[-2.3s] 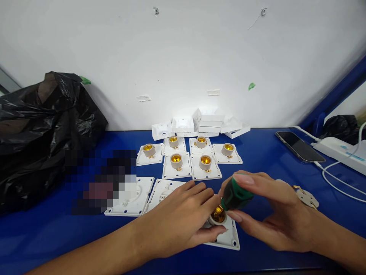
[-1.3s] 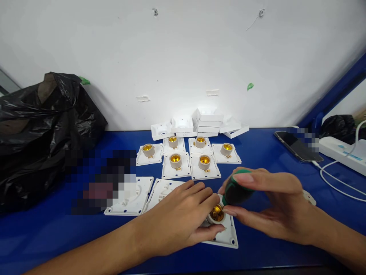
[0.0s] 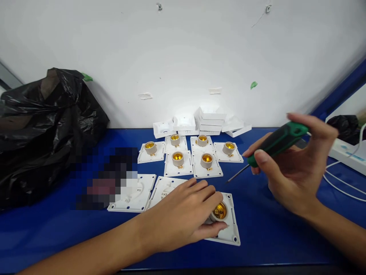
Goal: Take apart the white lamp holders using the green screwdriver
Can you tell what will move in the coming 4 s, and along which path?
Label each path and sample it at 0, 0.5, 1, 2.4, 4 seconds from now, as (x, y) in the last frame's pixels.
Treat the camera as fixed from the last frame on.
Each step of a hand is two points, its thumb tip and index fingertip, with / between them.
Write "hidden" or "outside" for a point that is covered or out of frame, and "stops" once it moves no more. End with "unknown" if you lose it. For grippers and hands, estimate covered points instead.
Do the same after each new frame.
green screwdriver: (271, 148) (242, 158) (275, 140) (295, 139) (265, 135)
white lamp holder with brass socket: (220, 216) (219, 212) (219, 203) (236, 208) (236, 160)
left hand: (226, 229)/(216, 213) (225, 220)/(220, 208) (226, 212)/(221, 203) (241, 218)/(237, 200) unknown
right hand: (252, 154)/(287, 120) (230, 165)/(240, 141) (251, 147)/(285, 115) (267, 145)/(324, 109) (252, 137)/(258, 112)

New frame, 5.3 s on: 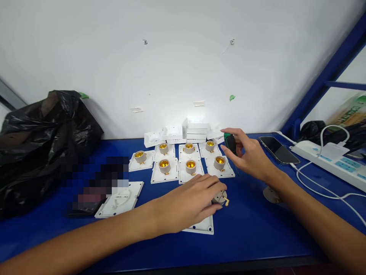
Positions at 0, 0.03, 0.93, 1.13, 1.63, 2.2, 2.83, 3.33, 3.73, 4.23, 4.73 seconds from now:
green screwdriver: (230, 144) (228, 145) (218, 161) (229, 155) (242, 150) (232, 153) (237, 149) (239, 147) (243, 148) (234, 154) (230, 156)
white square base plate: (198, 217) (198, 217) (194, 216) (194, 218) (195, 215) (194, 213) (193, 217) stops
round ceramic and brass socket: (220, 196) (217, 197) (215, 193) (215, 193) (215, 193) (215, 193) (215, 193) (209, 192) (203, 192) (193, 205) (191, 208)
left hand: (221, 209)/(230, 194) (219, 211)/(228, 194) (201, 211)/(196, 215) (196, 210)/(192, 219) (199, 214)/(194, 217) (199, 213)/(191, 219) (203, 202)/(206, 193) (213, 198)/(231, 200) (207, 203)/(209, 187) (195, 222)/(205, 203) (188, 230)/(203, 208)
right hand: (223, 149)/(221, 133) (222, 150)/(219, 134) (209, 158)/(211, 144) (217, 151)/(220, 139) (231, 147)/(243, 129) (221, 153)/(229, 136) (225, 148)/(235, 132) (225, 147)/(233, 131) (227, 148)/(239, 129) (220, 156)/(227, 135) (218, 158)/(222, 139)

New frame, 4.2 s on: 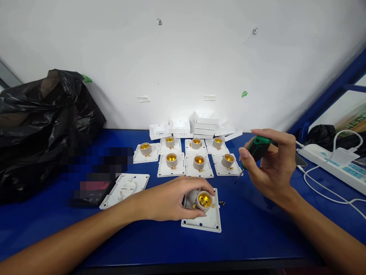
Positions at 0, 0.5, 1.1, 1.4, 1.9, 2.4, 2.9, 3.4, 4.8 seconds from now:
green screwdriver: (256, 151) (249, 153) (250, 155) (248, 155) (245, 158) (246, 160) (226, 151) (234, 160) (229, 165)
white square base plate: (201, 212) (201, 211) (200, 211) (197, 210) (195, 207) (195, 207) (197, 204) (197, 205) (200, 200)
round ceramic and brass socket: (204, 201) (202, 203) (197, 202) (199, 200) (198, 192) (196, 196) (198, 196) stops
left hand: (206, 218)/(216, 199) (199, 225)/(214, 204) (203, 224)/(212, 202) (206, 215)/(212, 196) (205, 205)/(212, 184) (198, 216)/(208, 195) (203, 215)/(210, 198) (201, 213)/(213, 195) (205, 212)/(209, 189)
right hand: (237, 152)/(253, 130) (233, 154)/(245, 134) (232, 158)/(243, 138) (230, 159)/(241, 140) (230, 161)/(239, 142) (230, 165)/(241, 145) (215, 152)/(219, 133) (222, 161)/(229, 143) (214, 170)/(221, 146)

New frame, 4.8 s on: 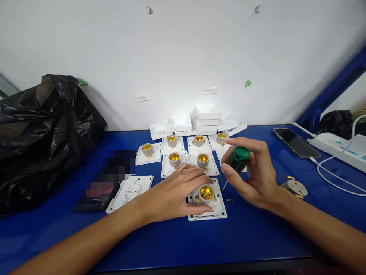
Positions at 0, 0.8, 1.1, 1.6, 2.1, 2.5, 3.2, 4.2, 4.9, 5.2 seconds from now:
green screwdriver: (236, 163) (227, 168) (227, 167) (228, 166) (233, 166) (230, 168) (258, 148) (257, 155) (276, 169) (260, 169)
white square base plate: (207, 200) (205, 202) (207, 208) (209, 215) (211, 215) (211, 215) (211, 208) stops
round ceramic and brass socket: (206, 194) (205, 195) (206, 201) (209, 208) (210, 209) (210, 209) (210, 201) stops
small dark screw: (229, 200) (229, 200) (229, 200) (229, 200) (229, 200) (229, 200) (218, 189) (210, 187) (212, 187) (211, 193)
left hand: (212, 212)/(215, 188) (212, 215)/(212, 191) (212, 221)/(210, 200) (213, 231)/(212, 209) (216, 235)/(213, 203) (216, 230)/(206, 207) (216, 203)/(216, 189) (212, 193)/(213, 194) (219, 213)/(216, 184) (216, 221)/(214, 194)
right hand: (220, 169)/(226, 143) (217, 173)/(218, 150) (216, 172)/(215, 155) (216, 170)/(215, 154) (219, 170)/(219, 154) (219, 169)/(215, 156) (248, 142)/(263, 121) (242, 155)/(263, 131) (248, 176)/(304, 137) (239, 174)/(277, 146)

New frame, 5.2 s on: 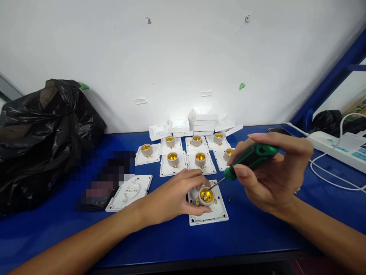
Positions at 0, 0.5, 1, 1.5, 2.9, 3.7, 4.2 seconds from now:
green screwdriver: (248, 160) (231, 168) (224, 167) (219, 168) (214, 168) (211, 166) (211, 170)
right hand: (230, 167)/(259, 138) (216, 177)/(234, 149) (212, 181)/(221, 150) (211, 183)/(210, 148) (208, 185)/(207, 149) (209, 183)/(204, 146) (206, 189)/(206, 151)

